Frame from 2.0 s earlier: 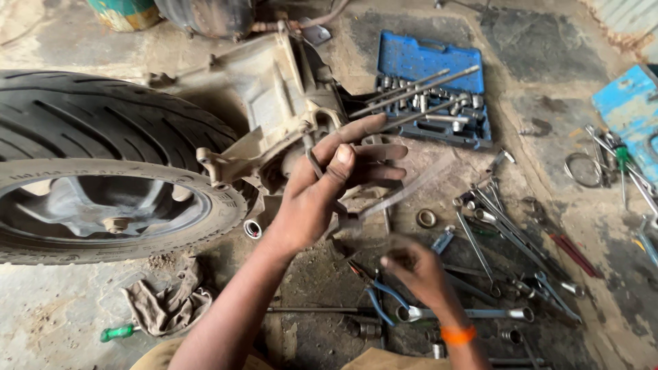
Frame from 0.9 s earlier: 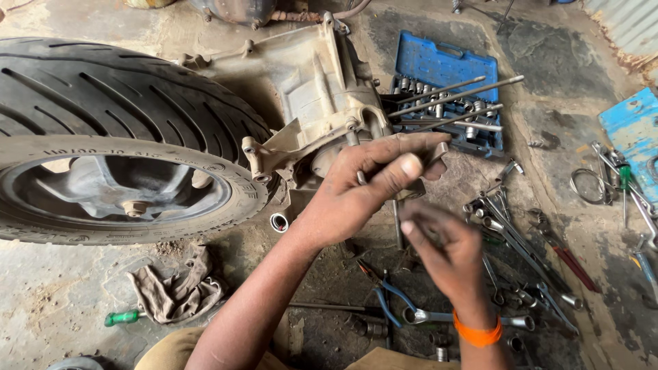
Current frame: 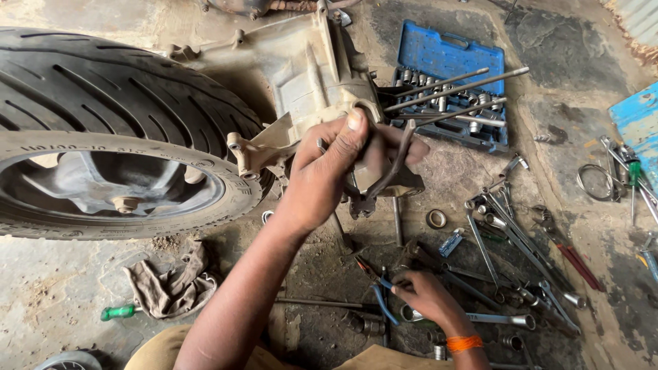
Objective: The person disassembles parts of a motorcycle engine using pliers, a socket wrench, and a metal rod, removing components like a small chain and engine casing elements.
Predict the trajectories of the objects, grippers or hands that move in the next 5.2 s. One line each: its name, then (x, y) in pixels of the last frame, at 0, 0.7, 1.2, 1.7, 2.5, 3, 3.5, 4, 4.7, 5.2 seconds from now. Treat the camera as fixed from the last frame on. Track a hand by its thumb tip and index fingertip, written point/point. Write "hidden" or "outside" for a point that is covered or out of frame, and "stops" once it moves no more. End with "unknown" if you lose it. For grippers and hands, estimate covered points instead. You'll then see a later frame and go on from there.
dark metal pliers: (364, 198) (365, 207) (360, 196) (361, 200) (358, 201) (355, 207) (354, 197) (352, 198) (352, 174) (353, 185)
blue-handled pliers: (377, 283) (377, 283) (377, 283) (377, 283) (377, 283) (377, 283) (377, 283) (377, 283) (377, 283) (387, 260)
long ring spanner: (471, 318) (471, 318) (471, 318) (471, 318) (471, 318) (471, 318) (471, 318) (471, 318) (472, 319) (454, 298)
left hand: (355, 124)/(387, 157) (366, 134)/(413, 167) (348, 123)/(402, 146) (358, 130)/(403, 173) (343, 136)/(387, 135) (343, 118)/(382, 169) (330, 121)/(389, 145) (342, 123)/(385, 159) (408, 166)/(389, 187) (412, 171)/(384, 194)
right hand: (395, 293)/(395, 286) (392, 290)/(394, 281) (391, 291)/(393, 283) (390, 292)/(392, 282) (391, 294)/(393, 283) (391, 294)/(395, 290) (390, 294)/(392, 286) (390, 294)/(392, 284) (438, 327)/(438, 318) (420, 284)/(424, 272)

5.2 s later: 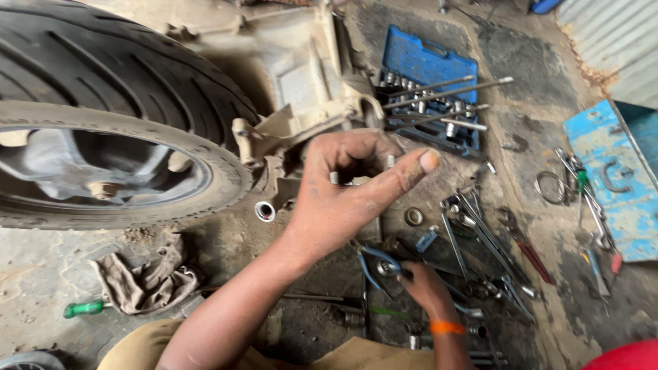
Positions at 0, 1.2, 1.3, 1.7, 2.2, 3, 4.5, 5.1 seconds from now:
dark metal pliers: (362, 178) (341, 190) (341, 191) (342, 187) (356, 194) (343, 178) (348, 189) (356, 197)
round metal engine cover: (370, 170) (370, 170) (370, 170) (370, 170) (370, 170) hidden hidden (338, 151)
hammer: (424, 265) (418, 249) (430, 242) (433, 166) (409, 158) (420, 181) (407, 178) (443, 155)
blue-handled pliers: (370, 256) (365, 248) (375, 236) hidden hidden hidden hidden hidden
long ring spanner: (437, 291) (446, 306) stops
left hand: (422, 166)/(391, 188) (404, 173)/(380, 178) (406, 177)/(387, 189) (404, 175)/(389, 190) (416, 184)/(402, 202) (403, 163)/(383, 182) (410, 179)/(381, 176) (424, 190)/(404, 201)
right hand: (398, 279)/(402, 267) (404, 265)/(419, 252) (414, 255)/(428, 247) (422, 198)/(432, 204) (418, 193)/(423, 179) (410, 208)/(408, 197) (403, 212)/(403, 201) (415, 183)/(426, 192)

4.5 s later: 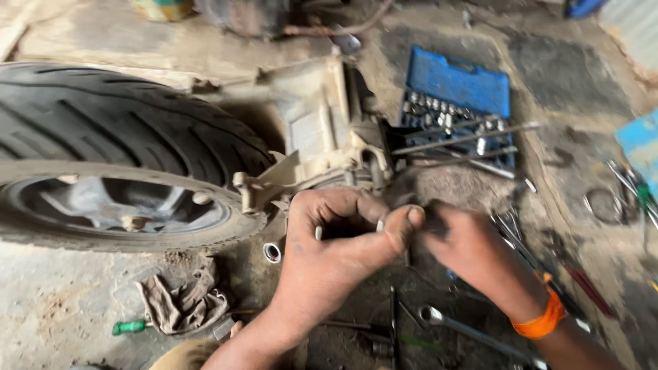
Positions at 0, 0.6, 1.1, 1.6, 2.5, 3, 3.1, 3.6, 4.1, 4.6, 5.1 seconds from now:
dark metal pliers: (347, 229) (355, 238) (354, 234) (317, 268) outside (393, 361) (398, 368) (371, 366) (350, 364) stops
round metal engine cover: hidden (342, 187) (335, 184) (368, 221) (423, 328) (371, 323) (370, 321) (460, 276) (401, 290) (379, 302) (356, 282)
hammer: (419, 211) (459, 184) (441, 185) (463, 236) (422, 323) (416, 308) stops
left hand: (411, 220)/(382, 216) (427, 233)/(407, 243) (419, 232)/(385, 220) (408, 271)/(383, 283) outside outside outside (430, 363)/(410, 349) (390, 297)/(352, 261) (401, 335)/(380, 279) (376, 302)/(370, 282)
right hand: (425, 238)/(426, 226) (439, 207)/(450, 216) (424, 229)/(432, 231) (452, 254)/(463, 257) (396, 324)/(395, 316) (386, 344)/(370, 329) (386, 342)/(369, 325) (444, 279)/(433, 275) (414, 304)/(399, 311) (395, 324)/(389, 334) (380, 327)/(385, 334)

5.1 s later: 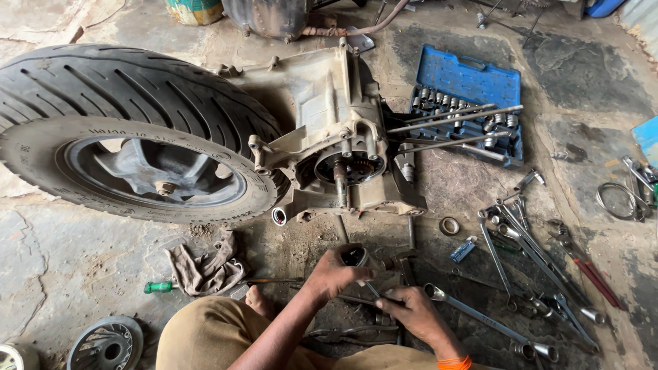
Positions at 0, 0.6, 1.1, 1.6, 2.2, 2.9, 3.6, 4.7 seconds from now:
round metal engine cover: (356, 261) (341, 248) (353, 271) (337, 258) (353, 280) (365, 284) (362, 277) (346, 254)
T-handle socket wrench: (355, 300) (355, 300) (355, 300) (367, 304) (515, 328) (516, 316) (524, 314) (508, 281)
left hand: (371, 275)/(368, 259) (362, 254)/(347, 232) (340, 231)/(359, 247) (333, 228)/(354, 240) (345, 247)/(364, 255) (360, 259)/(375, 269) (363, 262)/(371, 259) (348, 252)/(349, 229)
right hand: (378, 305)/(382, 313) (403, 277)/(406, 276) (386, 304)/(382, 301) (409, 306)/(396, 295) outside/(635, 298) outside/(646, 328) outside outside/(650, 282)

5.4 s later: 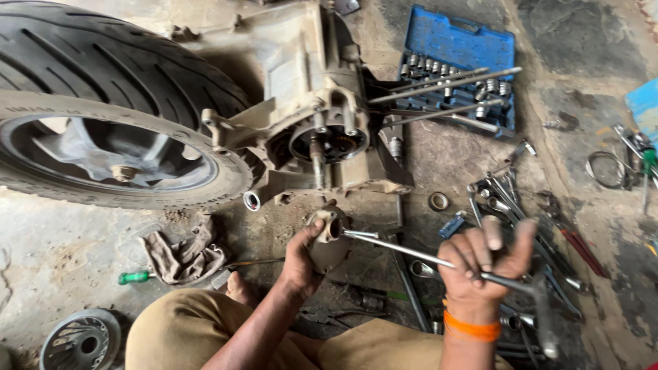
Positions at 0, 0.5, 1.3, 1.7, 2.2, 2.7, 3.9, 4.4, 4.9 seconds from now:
round metal engine cover: (328, 239) (348, 260) (343, 255) (345, 255) (343, 252) (337, 254) (305, 213) (305, 219) (316, 227)
T-handle socket wrench: (442, 262) (478, 273) (505, 302) (506, 301) (502, 298) (505, 290) (424, 236) (413, 239) (421, 234)
left hand: (318, 222)/(336, 220) (335, 233)/(356, 236) (336, 233)/(354, 236) (337, 233)/(355, 238) (338, 236)/(354, 239) (329, 234)/(344, 222) (310, 217)/(291, 194) (311, 227)/(293, 196) (329, 238)/(305, 192)
right hand: (540, 227)/(500, 253) (650, 293)/(570, 281) (654, 362)/outside outside outside/(631, 359) outside/(643, 287) (494, 225)/(471, 219) (458, 227)/(464, 238) (482, 218)/(481, 226)

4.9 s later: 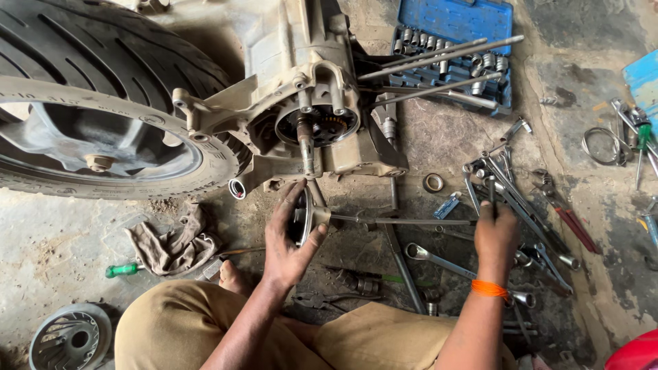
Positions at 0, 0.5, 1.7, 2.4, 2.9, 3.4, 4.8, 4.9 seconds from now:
round metal engine cover: (311, 218) (311, 224) (305, 223) (303, 225) (300, 221) (304, 225) (293, 217) (296, 218)
T-handle socket wrench: (422, 221) (455, 237) (401, 231) (461, 236) (457, 234) (458, 230) (429, 223) (435, 224)
left hand: (324, 230)/(299, 182) (313, 226)/(305, 203) (300, 211)/(310, 206) (296, 212)/(307, 211) (299, 213)/(302, 199) (303, 218)/(307, 207) (289, 206)/(294, 198) (292, 209)/(297, 203)
right hand: (485, 203)/(484, 211) (591, 247)/(571, 224) (463, 197)/(457, 210) (584, 214)/(545, 234) (572, 212)/(540, 225) (603, 245)/(566, 244) (510, 201)/(501, 204) (521, 199)/(512, 205)

